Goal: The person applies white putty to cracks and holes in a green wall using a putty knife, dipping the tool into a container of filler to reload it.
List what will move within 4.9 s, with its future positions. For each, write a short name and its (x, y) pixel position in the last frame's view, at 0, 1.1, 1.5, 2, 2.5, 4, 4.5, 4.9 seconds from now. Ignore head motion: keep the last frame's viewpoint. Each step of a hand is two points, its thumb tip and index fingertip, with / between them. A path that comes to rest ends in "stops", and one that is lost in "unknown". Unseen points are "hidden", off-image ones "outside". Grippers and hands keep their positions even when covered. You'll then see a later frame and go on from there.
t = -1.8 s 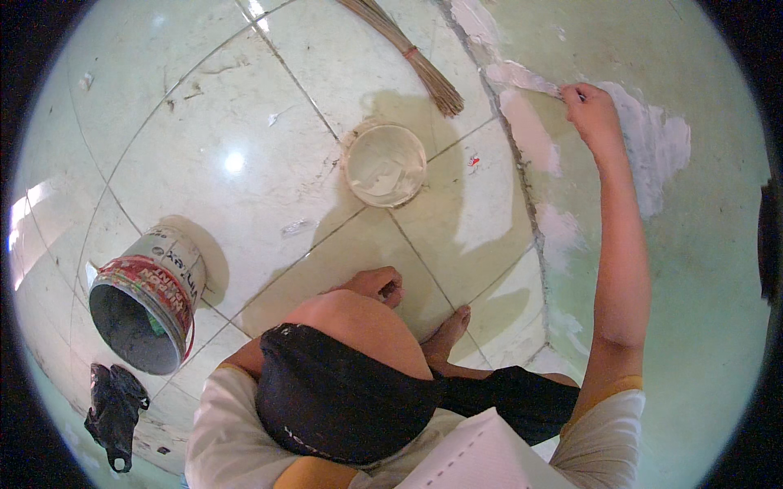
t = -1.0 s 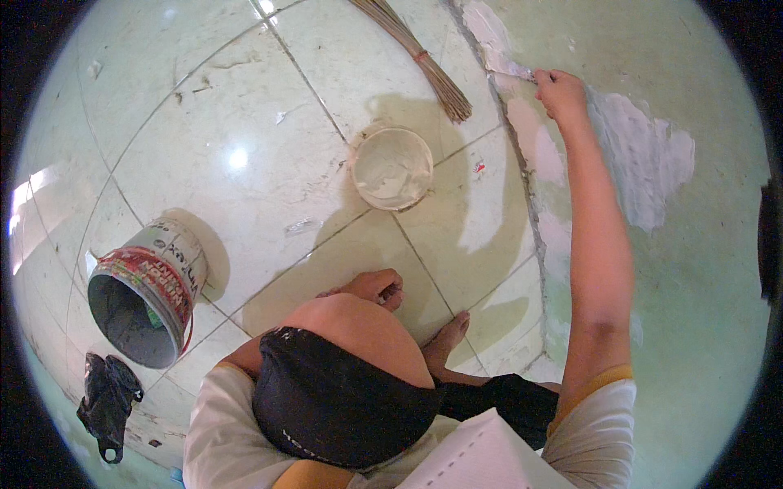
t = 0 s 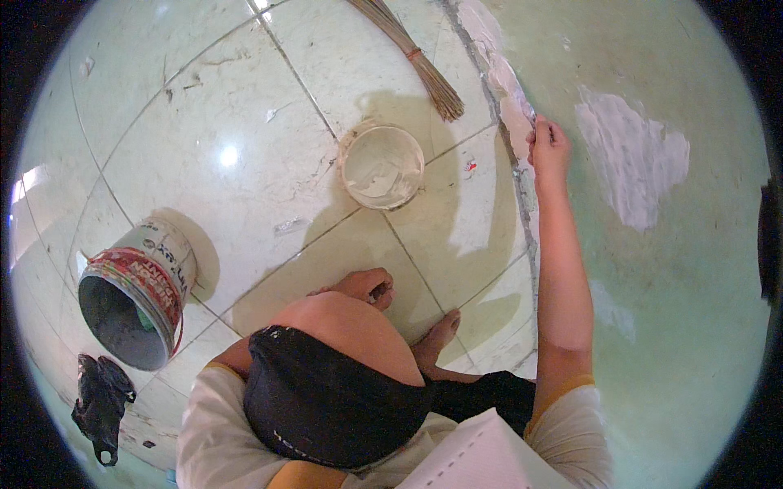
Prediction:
putty knife with dark handle: (524, 105) (510, 94) (507, 87) (516, 101) (520, 84) (512, 85) (509, 104) (496, 77)
right hand: (536, 117)/(531, 127) (519, 101)/(512, 108) (520, 99)/(513, 106) (531, 117)/(526, 118) (534, 109)/(536, 91) (539, 124)/(528, 94) (517, 146)/(519, 115) (498, 117)/(508, 92)

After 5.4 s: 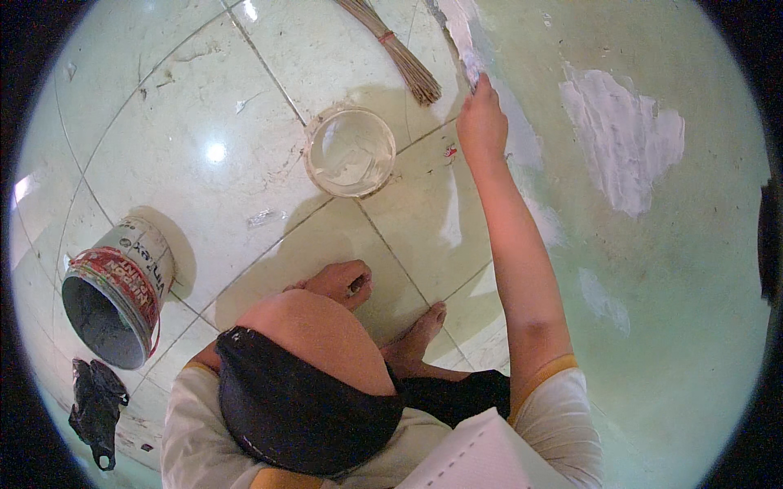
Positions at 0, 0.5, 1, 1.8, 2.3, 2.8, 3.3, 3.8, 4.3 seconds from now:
putty knife with dark handle: (471, 66) (479, 85) (487, 105) (468, 66) (481, 89) (495, 115) (499, 128) (506, 124) (475, 70)
right hand: (468, 101)/(485, 80) (477, 119)/(493, 96) (484, 137)/(502, 116) (465, 100)/(482, 81) (482, 121)/(497, 100) (495, 150)/(510, 129) (499, 159)/(514, 141) (505, 154)/(519, 135) (479, 104)/(493, 84)

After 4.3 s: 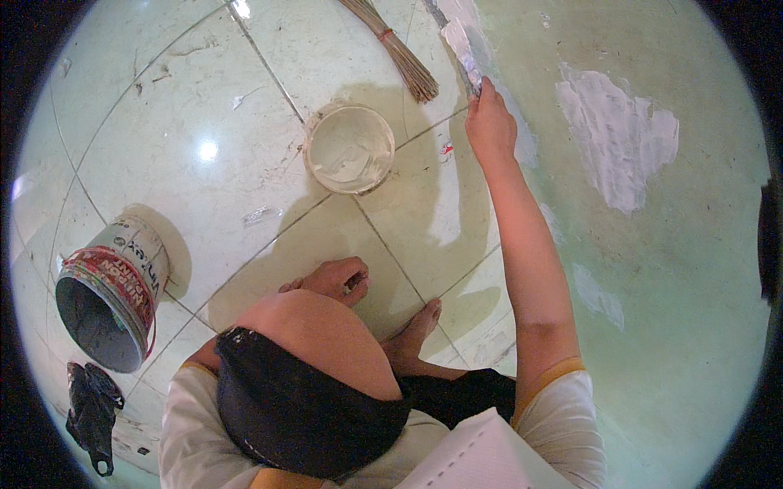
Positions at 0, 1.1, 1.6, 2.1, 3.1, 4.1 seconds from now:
putty knife with dark handle: (471, 68) (487, 68) (488, 68) outside outside (489, 15)
left hand: (366, 286)/(361, 278) (367, 286)/(362, 278) (293, 224)/(286, 223) (199, 92)/(198, 101) (208, 89)/(201, 99) (213, 85)/(207, 93)
right hand: (475, 101)/(489, 82) (489, 85)/(500, 89) (493, 89)/(501, 90) outside/(511, 1) outside (496, 14)/(510, 12)

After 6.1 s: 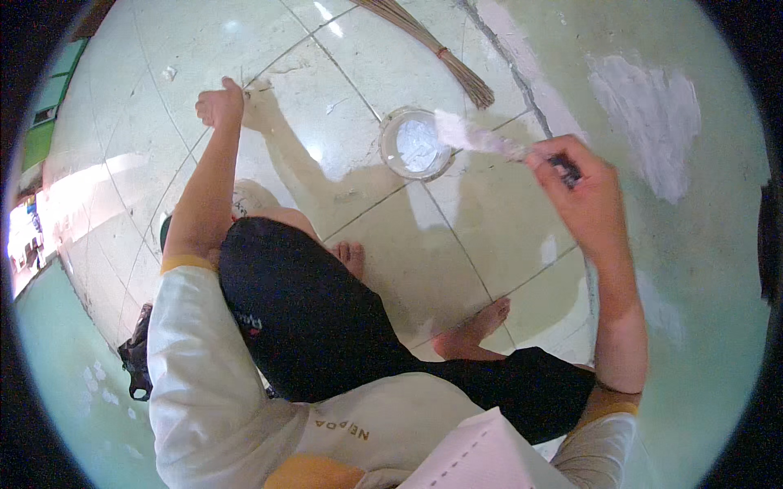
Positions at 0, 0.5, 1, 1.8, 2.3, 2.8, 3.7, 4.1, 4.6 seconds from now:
putty knife with dark handle: (504, 147) (443, 164) (435, 178) (415, 161) (438, 179) (502, 72) outside outside outside
left hand: (228, 76)/(207, 97) (248, 89)/(230, 102) (252, 89)/(228, 106) (250, 88)/(226, 107) (256, 88)/(229, 105) (257, 88)/(230, 104) stops
right hand: (536, 160)/(541, 151) (458, 184)/(465, 177) (448, 188)/(457, 191) (439, 172)/(433, 179) (470, 195)/(460, 197) (514, 82)/(512, 92) outside/(511, 13) outside outside

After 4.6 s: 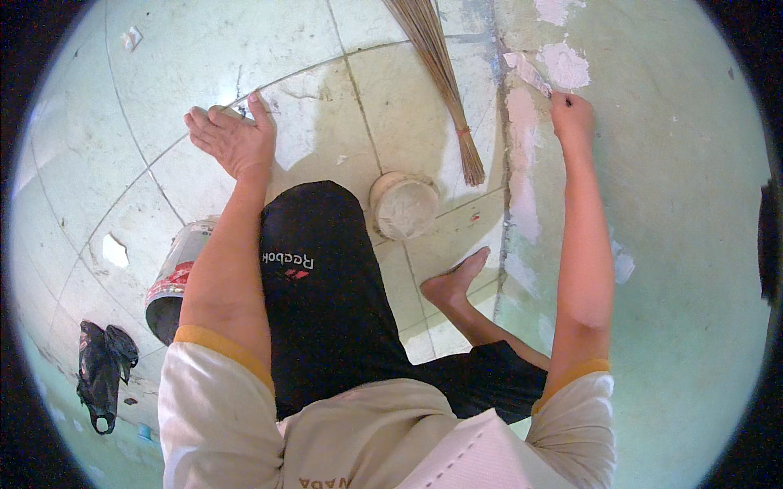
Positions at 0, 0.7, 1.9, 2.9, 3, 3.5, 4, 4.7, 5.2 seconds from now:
putty knife with dark handle: (542, 84) (536, 77) (540, 57) (539, 55) (541, 54) (540, 66) (534, 77) (540, 99) (532, 88)
right hand: (554, 91)/(556, 101) (551, 82)/(553, 92) (552, 52)/(558, 64) (549, 47)/(559, 58) (551, 48)/(559, 60) (553, 61)/(560, 71) (552, 79)/(554, 87) (549, 109)/(549, 112) (538, 99)/(539, 100)

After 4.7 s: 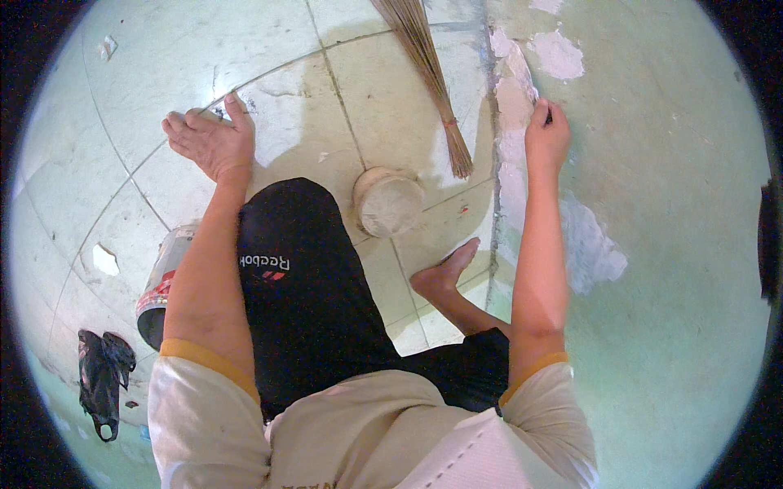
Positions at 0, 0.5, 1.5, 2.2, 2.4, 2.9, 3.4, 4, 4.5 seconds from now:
putty knife with dark handle: (531, 90) (523, 79) (403, 229) (407, 221) (411, 222) (515, 176) (524, 74) (534, 57) (535, 57)
right hand: (541, 101)/(540, 103) (529, 90)/(531, 91) (415, 254)/(416, 233) (419, 245)/(421, 224) (428, 250)/(430, 229) (521, 192)/(516, 179) (543, 83)/(538, 81) (547, 56)/(546, 64) (550, 54)/(547, 65)

